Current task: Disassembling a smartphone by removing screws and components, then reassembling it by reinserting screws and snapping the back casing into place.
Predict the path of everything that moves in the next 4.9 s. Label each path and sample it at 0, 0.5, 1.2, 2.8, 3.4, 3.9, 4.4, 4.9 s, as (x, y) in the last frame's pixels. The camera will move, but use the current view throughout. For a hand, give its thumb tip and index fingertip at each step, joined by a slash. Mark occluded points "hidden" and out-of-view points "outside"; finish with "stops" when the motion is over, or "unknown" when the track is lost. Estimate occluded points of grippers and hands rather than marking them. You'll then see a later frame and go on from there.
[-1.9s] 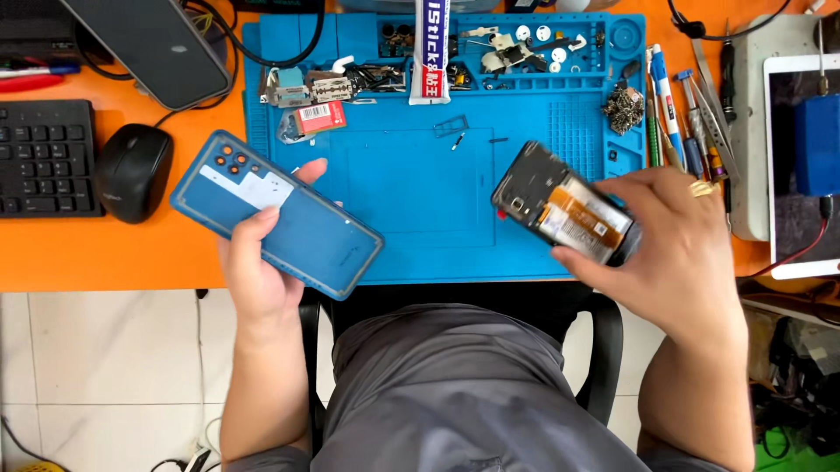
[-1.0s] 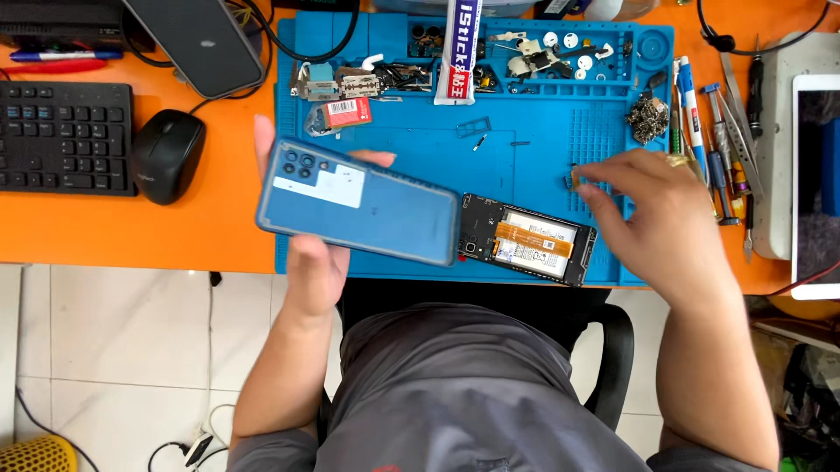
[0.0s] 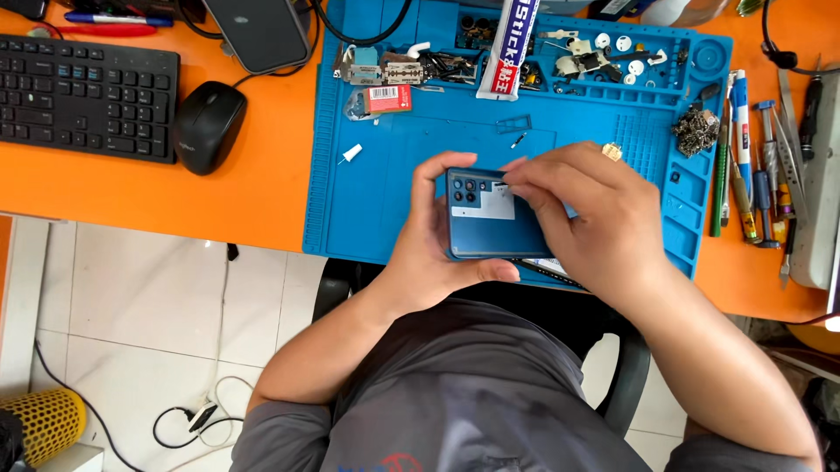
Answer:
blue phone back cover: (532, 216) (534, 226) (533, 234) (438, 173) (419, 191) (455, 200) (476, 237) (477, 216)
black phone body with exposed battery: (547, 269) hidden hidden (561, 239) outside hidden hidden hidden
left hand: (511, 278)/(474, 165) (515, 295)/(484, 170) (507, 300)/(481, 182) (370, 200)/(365, 119) (378, 212)/(372, 129) (453, 235)/(413, 135) (450, 260)/(433, 171) (462, 245)/(424, 149)
right hand: (523, 174)/(515, 177) (502, 174)/(497, 173) (499, 184)/(492, 185) (528, 277)/(555, 211) outside unknown

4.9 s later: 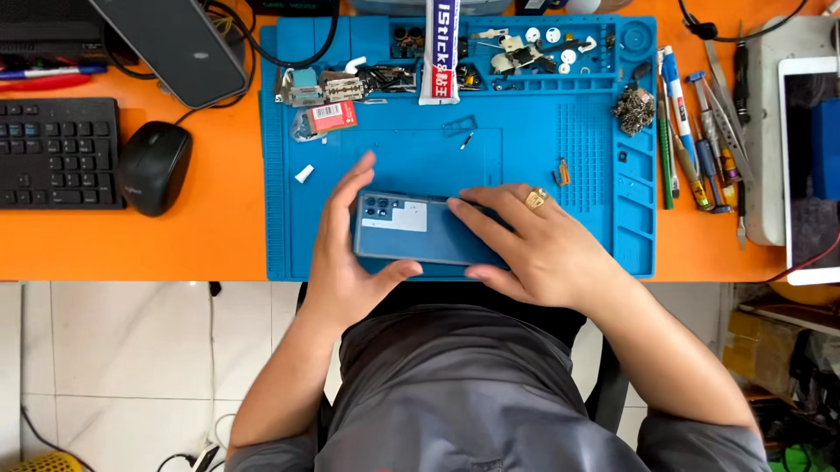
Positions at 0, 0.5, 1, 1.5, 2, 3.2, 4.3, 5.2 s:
blue phone back cover: (433, 231) (447, 214) stops
small orange flex cable: (563, 172) (563, 172) (567, 162) (464, 220) (440, 223) (443, 196) stops
tiny black and silver bracket: (466, 140) (466, 140) (466, 140) (466, 140) (466, 140) (466, 140) (479, 134) (455, 187)
left hand: (423, 262)/(371, 172) (438, 259)/(404, 182) (456, 255)/(425, 184) (448, 227)/(441, 203) (428, 225)/(420, 224) (423, 222)/(421, 200) (444, 241)/(427, 197) (437, 246)/(421, 194)
right hand: (467, 273)/(455, 203) (580, 176)/(571, 158) (584, 172)/(589, 170) (467, 204)/(461, 212) (441, 220)/(439, 219) (450, 184)/(451, 182) (492, 131)/(490, 128) (468, 147)/(467, 152)

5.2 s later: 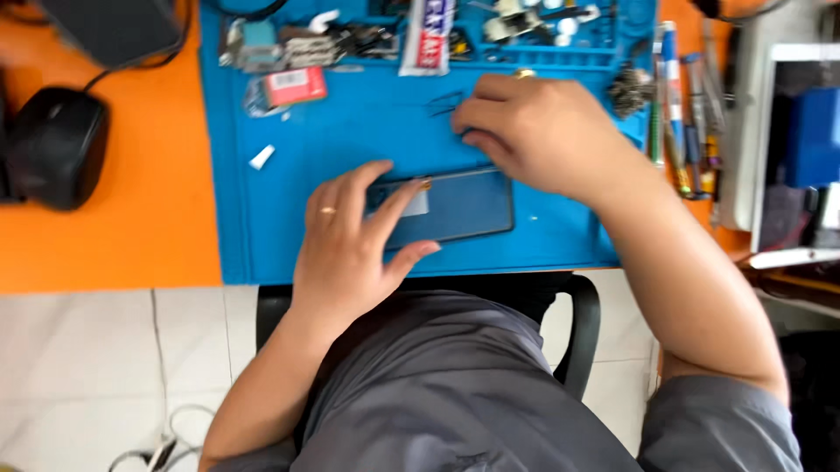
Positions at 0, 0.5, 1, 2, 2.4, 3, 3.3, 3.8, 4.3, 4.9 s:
tiny black and silver bracket: (445, 184) (431, 227) (439, 224) (411, 181) (414, 181) hidden hidden hidden hidden hidden
left hand: (424, 248)/(404, 189) (414, 229)/(410, 221) (428, 225)/(423, 217) (405, 259)/(377, 170) (410, 258)/(383, 192) (413, 257)/(394, 190) (421, 255)/(410, 194) (422, 252)/(403, 187) (413, 264)/(379, 193) (401, 263)/(378, 193)
right hand: (455, 134)/(453, 140) (450, 233)/(451, 225) (463, 231)/(461, 221) (424, 173)/(422, 178) (427, 178)/(425, 180) (430, 173)/(431, 183) (437, 176)/(435, 174) (430, 177)/(429, 177) (428, 173)/(434, 181) (451, 210)/(441, 187)

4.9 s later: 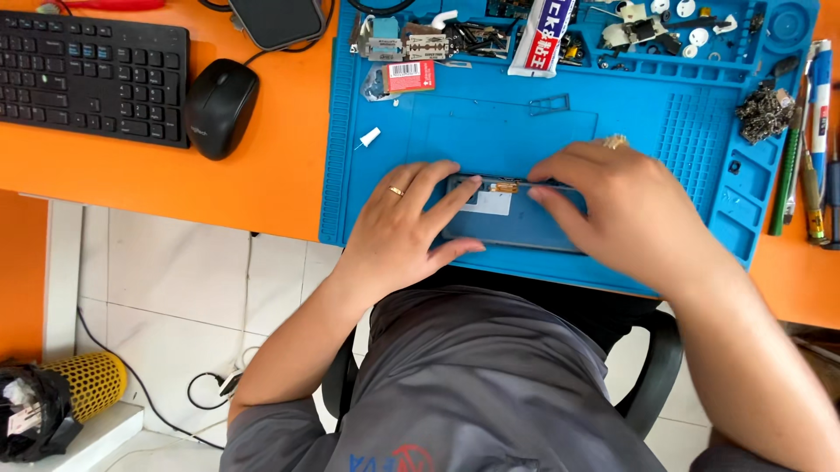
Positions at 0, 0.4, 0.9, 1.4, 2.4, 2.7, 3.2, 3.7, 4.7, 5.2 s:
blue phone back cover: (516, 214) (516, 214) (516, 214) (368, 133) (472, 192) (329, 132) (346, 160) (351, 171) (495, 211) (456, 204)
black phone body with exposed battery: outside outside outside outside (540, 257) (522, 200) (526, 204) (507, 201) (515, 213) (515, 213)
small orange flex cable: (504, 187) (504, 187) (504, 187) (317, 118) (444, 151) (311, 98) (344, 121) (354, 134) (512, 186) hidden
left hand: (479, 253)/(472, 181) (461, 248)/(466, 169) (473, 251)/(461, 162) (327, 217)/(151, 97) (377, 257)/(184, 60) (187, 191)/(55, 78) (184, 163)/(140, 59) (196, 165)/(156, 53) (469, 258)/(484, 117) (457, 247)/(446, 125)
right hand: (542, 209)/(536, 185) outside outside (748, 294)/(835, 254) (542, 249)/(602, 244) (500, 277)/(586, 183) (495, 226)/(567, 124) (461, 214)/(545, 125) (507, 241)/(489, 237) (509, 218)/(509, 197)

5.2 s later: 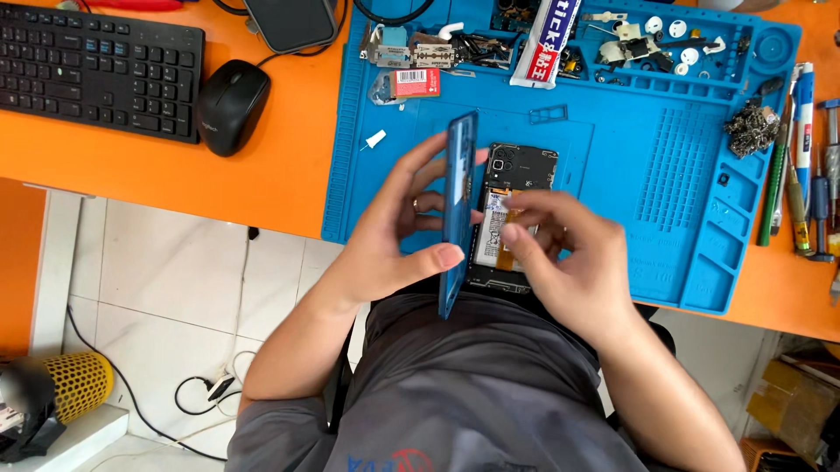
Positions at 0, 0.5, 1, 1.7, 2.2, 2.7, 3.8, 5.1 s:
blue phone back cover: (458, 212) (492, 207) (484, 224) (476, 224) (469, 218) (464, 210) (463, 212) (459, 204)
left hand: (460, 251)/(452, 138) (494, 244)/(490, 137) (490, 263)/(487, 156) (487, 237)/(472, 140) (487, 230)/(471, 142) (472, 222)/(459, 138) (470, 224)/(458, 141) (469, 211)/(455, 131)
right hand: (508, 227)/(508, 207) (510, 181)/(519, 143) (495, 211)/(513, 161) (511, 189)/(504, 184) (506, 194)/(507, 173) (503, 188)/(502, 192) (496, 180)/(501, 199) (511, 180)/(504, 188)

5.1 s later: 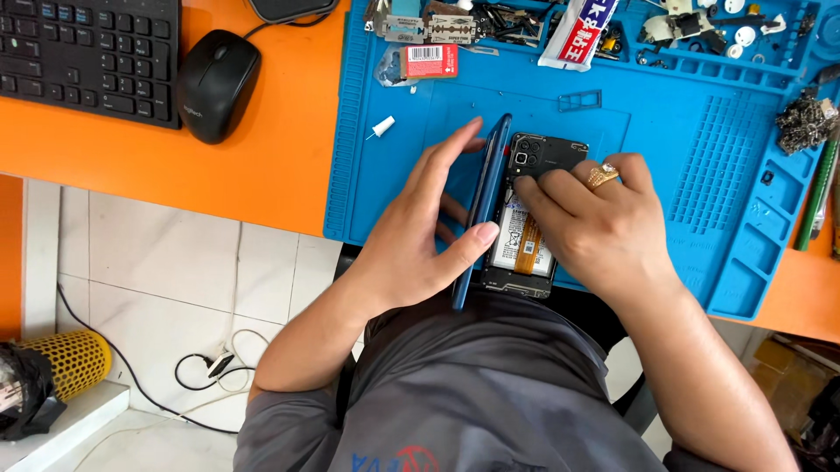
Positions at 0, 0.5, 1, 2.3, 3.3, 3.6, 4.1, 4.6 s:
blue phone back cover: (482, 210) (509, 220) (554, 211) (681, 264) (495, 163) (654, 122) (554, 177) (567, 205)
black phone body with exposed battery: (533, 216) (533, 216) hidden (662, 267) (476, 173) (501, 173) (543, 174) (557, 201)
left hand: (495, 220)/(478, 124) (541, 242)/(527, 149) (545, 241)/(536, 169) (548, 258)/(575, 239) (552, 254)/(581, 135) (620, 226)/(585, 104) (583, 260)/(567, 128) (578, 269)/(571, 144)
right hand: (536, 177)/(526, 185) (656, 183)/(643, 179) (591, 272)/(605, 241) (702, 328)/(752, 251) (622, 260)/(583, 190) (626, 226)/(646, 159) (578, 289)/(575, 181) (569, 291)/(582, 179)

